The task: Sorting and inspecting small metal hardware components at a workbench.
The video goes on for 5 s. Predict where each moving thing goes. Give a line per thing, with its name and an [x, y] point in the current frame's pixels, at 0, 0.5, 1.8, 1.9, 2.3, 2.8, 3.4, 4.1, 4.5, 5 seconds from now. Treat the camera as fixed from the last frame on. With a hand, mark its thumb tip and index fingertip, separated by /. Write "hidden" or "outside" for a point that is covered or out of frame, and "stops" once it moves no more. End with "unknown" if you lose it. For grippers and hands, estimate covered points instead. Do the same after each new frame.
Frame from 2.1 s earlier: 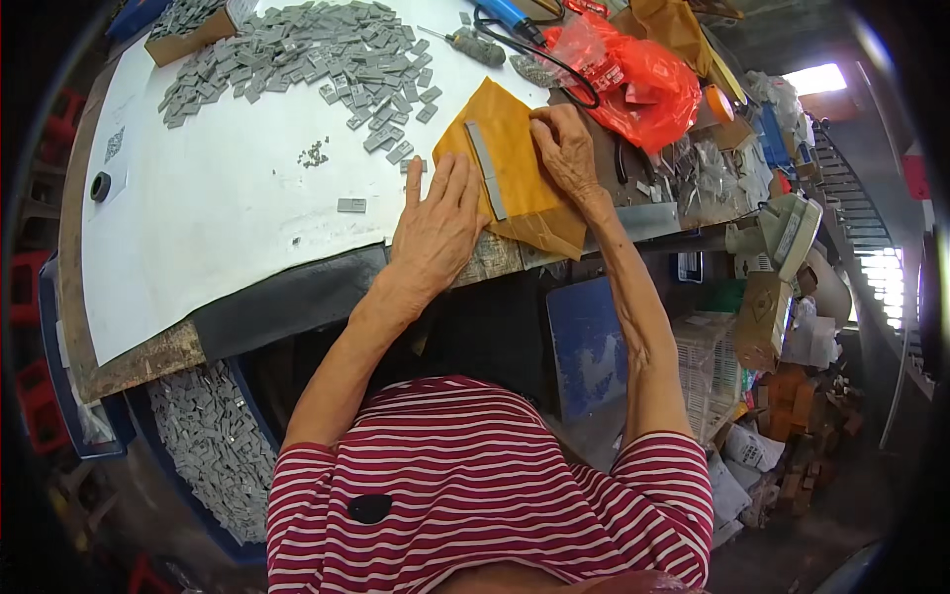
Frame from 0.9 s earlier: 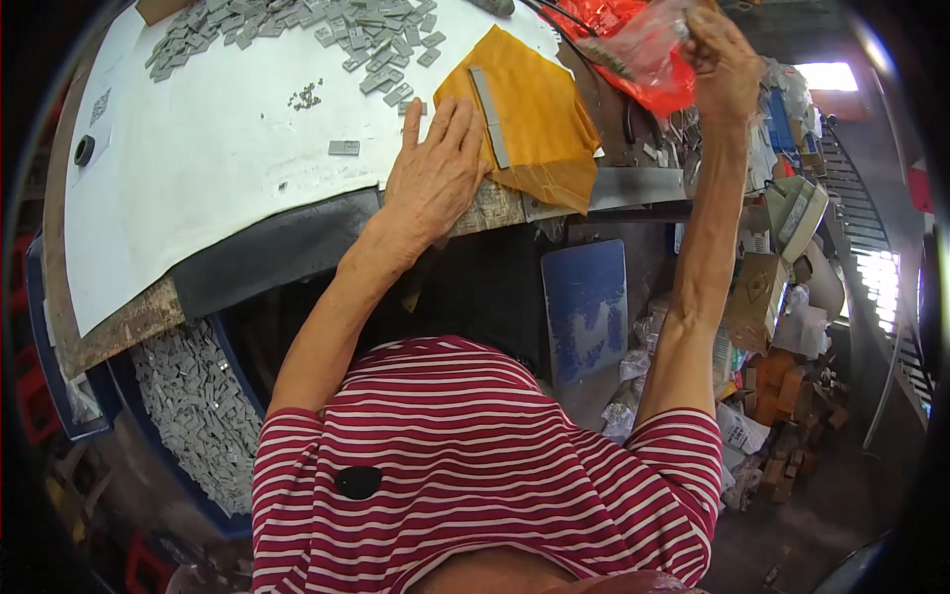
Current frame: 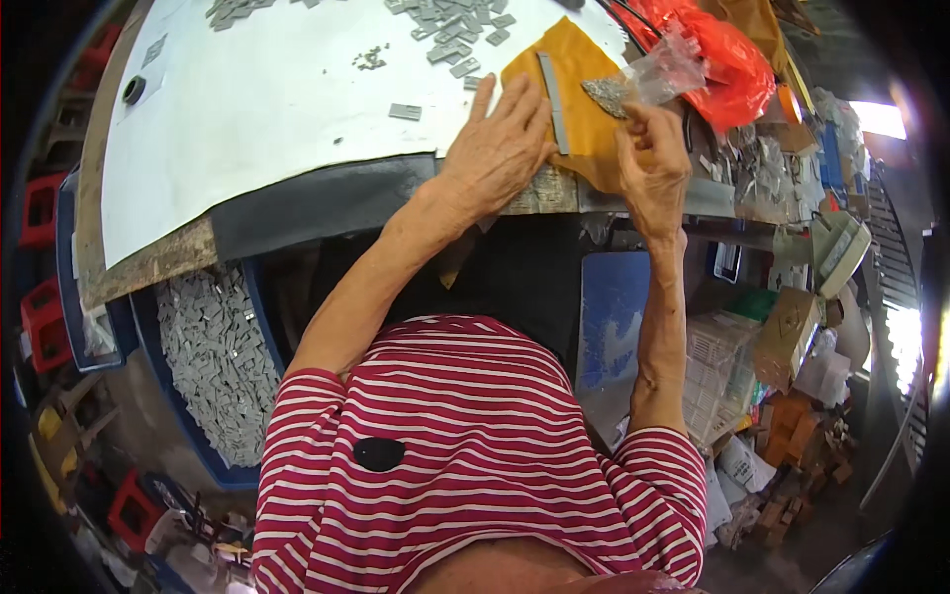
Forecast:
small gray rectangular plate: [405, 111] [405, 111] [406, 117] [400, 119] [399, 118] [407, 115] [410, 118] [404, 117] [401, 106] [444, 119]
left hand: [545, 142]/[544, 101] [535, 140]/[543, 103] [409, 118]/[401, 108] [406, 119]/[397, 109] [404, 117]/[397, 107] [406, 118]/[401, 106] [411, 125]/[407, 109] [404, 121]/[402, 108] [385, 109]/[394, 96] [436, 117]/[452, 112]
right hand: [628, 138]/[631, 106] [598, 154]/[597, 135] [556, 47]/[553, 45] [546, 46]/[543, 43] [543, 48]/[538, 43] [545, 52]/[542, 47] [553, 52]/[550, 50] [567, 54]/[564, 59] [565, 74]/[556, 76] [484, 113]/[478, 116]

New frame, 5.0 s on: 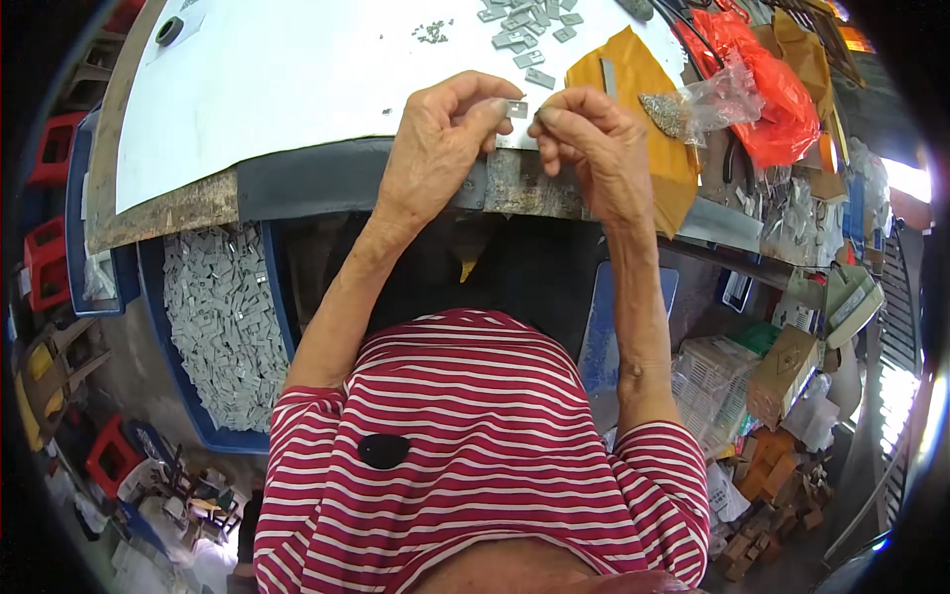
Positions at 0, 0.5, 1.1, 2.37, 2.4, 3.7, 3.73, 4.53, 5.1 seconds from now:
small gray rectangular plate: [512, 108] [506, 107] [507, 126] [492, 103] [492, 103] [382, 86] [381, 84] [376, 88] [373, 89]
small gray rectangular plate: [540, 79] [540, 79] [540, 79] [540, 79] [540, 79] [540, 79] [540, 79] [536, 78] [524, 98]
left hand: [502, 105]/[518, 102] [498, 105]/[502, 98] [499, 112]/[511, 108] [490, 111]/[493, 96] [488, 110]/[491, 95] [385, 91]/[380, 76] [382, 92]/[378, 76] [373, 96]/[372, 74] [515, 101]/[520, 80]
right hand: [550, 111]/[543, 112] [546, 107]/[537, 98] [527, 124]/[527, 116] [513, 94]/[511, 96] [511, 94]/[508, 94] [576, 71]/[570, 67] [578, 72]/[573, 67] [551, 89]/[555, 82] [546, 104]/[540, 111]

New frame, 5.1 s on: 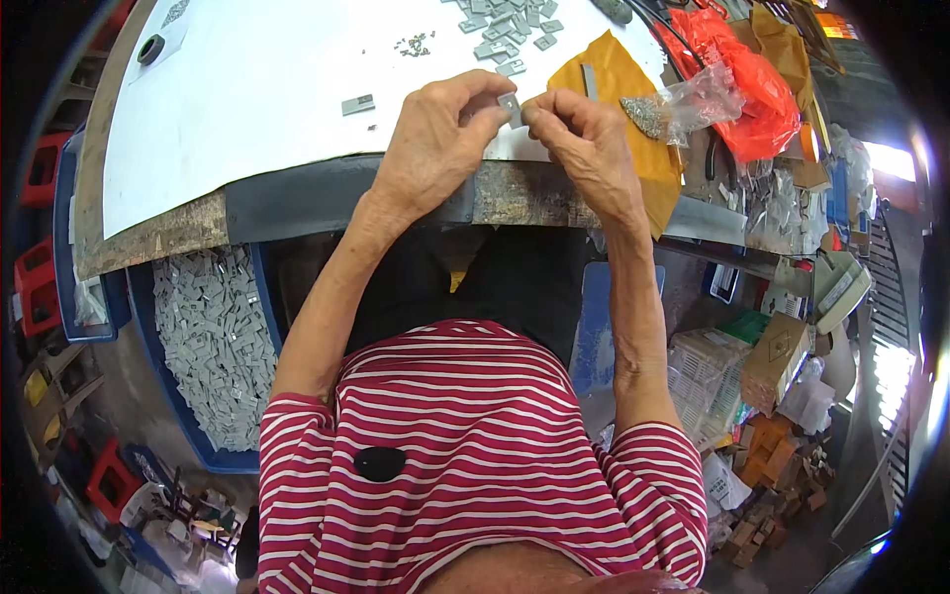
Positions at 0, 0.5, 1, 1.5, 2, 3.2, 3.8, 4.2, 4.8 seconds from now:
small gray rectangular plate: [509, 110] [504, 119] [496, 114] [501, 117] [505, 117] [479, 99] [486, 100] [485, 104] [483, 108]
left hand: [499, 112]/[504, 91] [499, 117]/[501, 107] [496, 115]/[496, 106] [497, 120]/[504, 111] [504, 120]/[505, 113] [475, 94]/[481, 90] [477, 97]/[473, 94] stops
right hand: [531, 114]/[524, 121] [604, 92]/[598, 94] [613, 94]/[615, 75] [596, 68]/[594, 59] [596, 67]/[594, 60] [524, 103]/[516, 111] [498, 110]/[499, 118] stops

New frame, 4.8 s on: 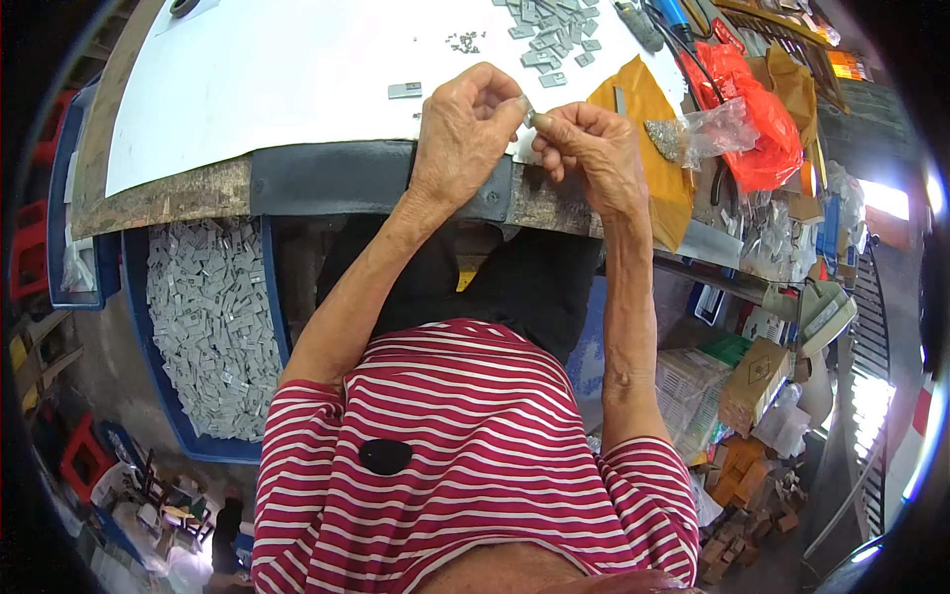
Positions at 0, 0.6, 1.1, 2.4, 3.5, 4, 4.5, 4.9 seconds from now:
small gray rectangular plate: [527, 113] [526, 115] [527, 117] [540, 122] [551, 123] [549, 125] [544, 126] [474, 95]
left hand: [524, 104]/[518, 103] [524, 103]/[519, 103] [527, 108]/[527, 100] [540, 120]/[539, 105] [542, 123]/[543, 108] [543, 125]/[542, 110] [535, 135]/[534, 117] [466, 107]/[461, 92]
right hand: [542, 119]/[540, 125] [542, 117]/[534, 112] [541, 116]/[536, 111] [556, 120]/[548, 115] [578, 124]/[566, 112] [571, 124]/[560, 114] [565, 121]/[556, 112] [529, 92]/[504, 91]

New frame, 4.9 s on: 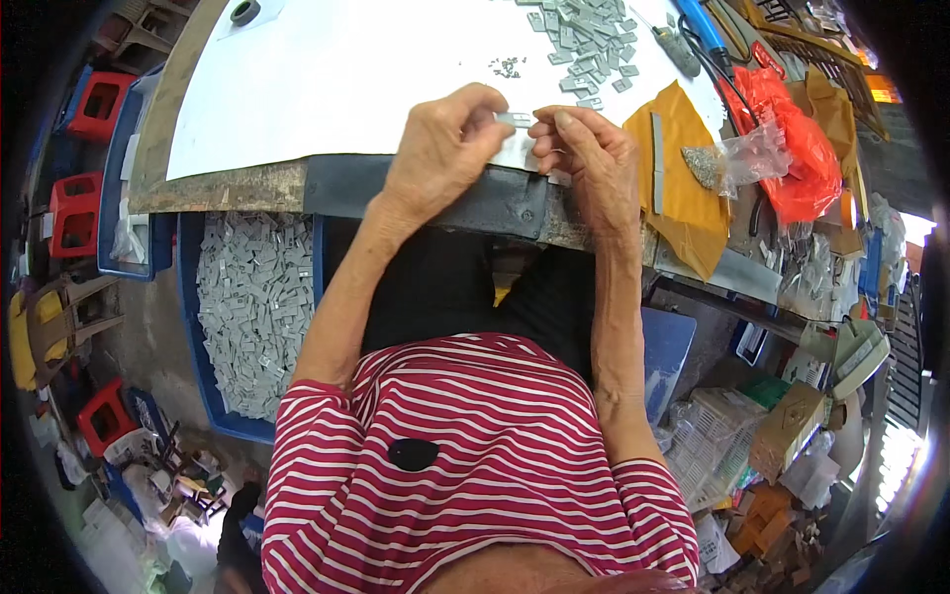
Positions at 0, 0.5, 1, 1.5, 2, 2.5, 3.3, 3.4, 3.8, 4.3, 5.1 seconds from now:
small gray rectangular plate: [514, 119] [408, 82] stops
small gray rectangular plate: [589, 102] [589, 102] [589, 102] [589, 102] [589, 102] [589, 102] [593, 108] [593, 108] [578, 131] [578, 141] [577, 170]
left hand: [506, 129]/[503, 115] [405, 88]/[400, 77] [400, 93]/[401, 76] [504, 113]/[513, 97] [538, 129]/[546, 117] [538, 131]/[547, 123] [588, 104]/[593, 98] [587, 109]/[592, 99] [573, 138]/[578, 121] [570, 135]/[571, 122] [570, 153]/[575, 152]
right hand: [565, 117]/[544, 116] [563, 136]/[551, 129] [685, 162]/[676, 156] [665, 120]/[663, 110] [660, 113]/[664, 108] [660, 117]/[663, 109] [670, 133]/[664, 133] [668, 143]/[662, 142] [633, 166]/[627, 157] [618, 167]/[614, 157] [598, 171]/[598, 161]

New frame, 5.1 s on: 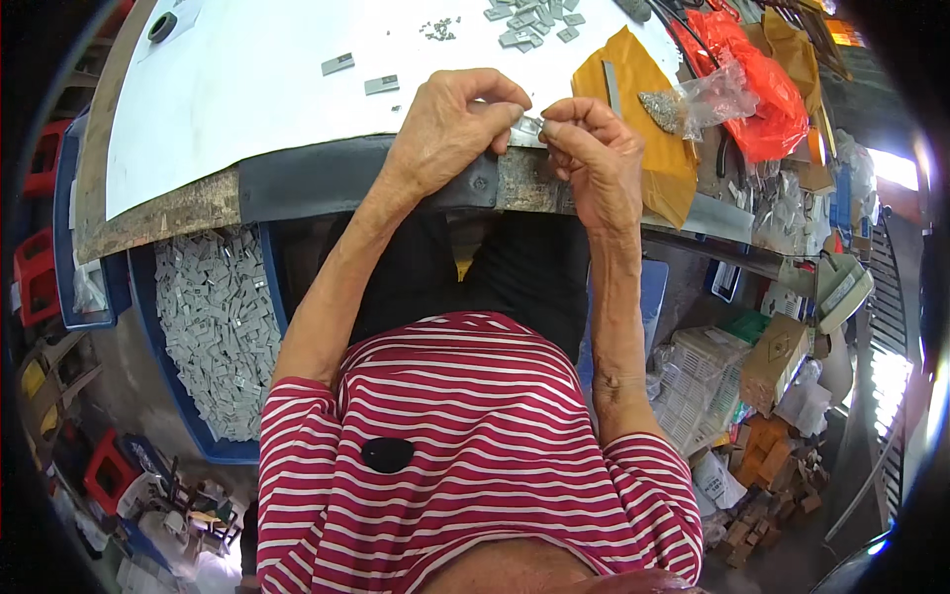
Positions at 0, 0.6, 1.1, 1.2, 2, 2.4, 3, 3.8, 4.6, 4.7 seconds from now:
small gray rectangular plate: [527, 126] [519, 131] [518, 133] [518, 132] [528, 125] [527, 128] [310, 51] [306, 61] stops
left hand: [517, 110]/[523, 108] [513, 115]/[523, 111] [519, 116]/[533, 110] [517, 113]/[531, 104] [523, 132]/[529, 110] [519, 134]/[526, 112] [307, 57]/[300, 45] [297, 71]/[295, 57] [492, 40]/[496, 27] [513, 40]/[511, 29]
right hand: [550, 124]/[549, 114] [535, 135]/[538, 122] [534, 139]/[533, 121] [533, 135]/[532, 122] [546, 125]/[543, 122] [545, 125]/[541, 122] [544, 127]/[528, 120] [631, 78]/[629, 75] [615, 65]/[612, 58] [616, 65]/[614, 59]

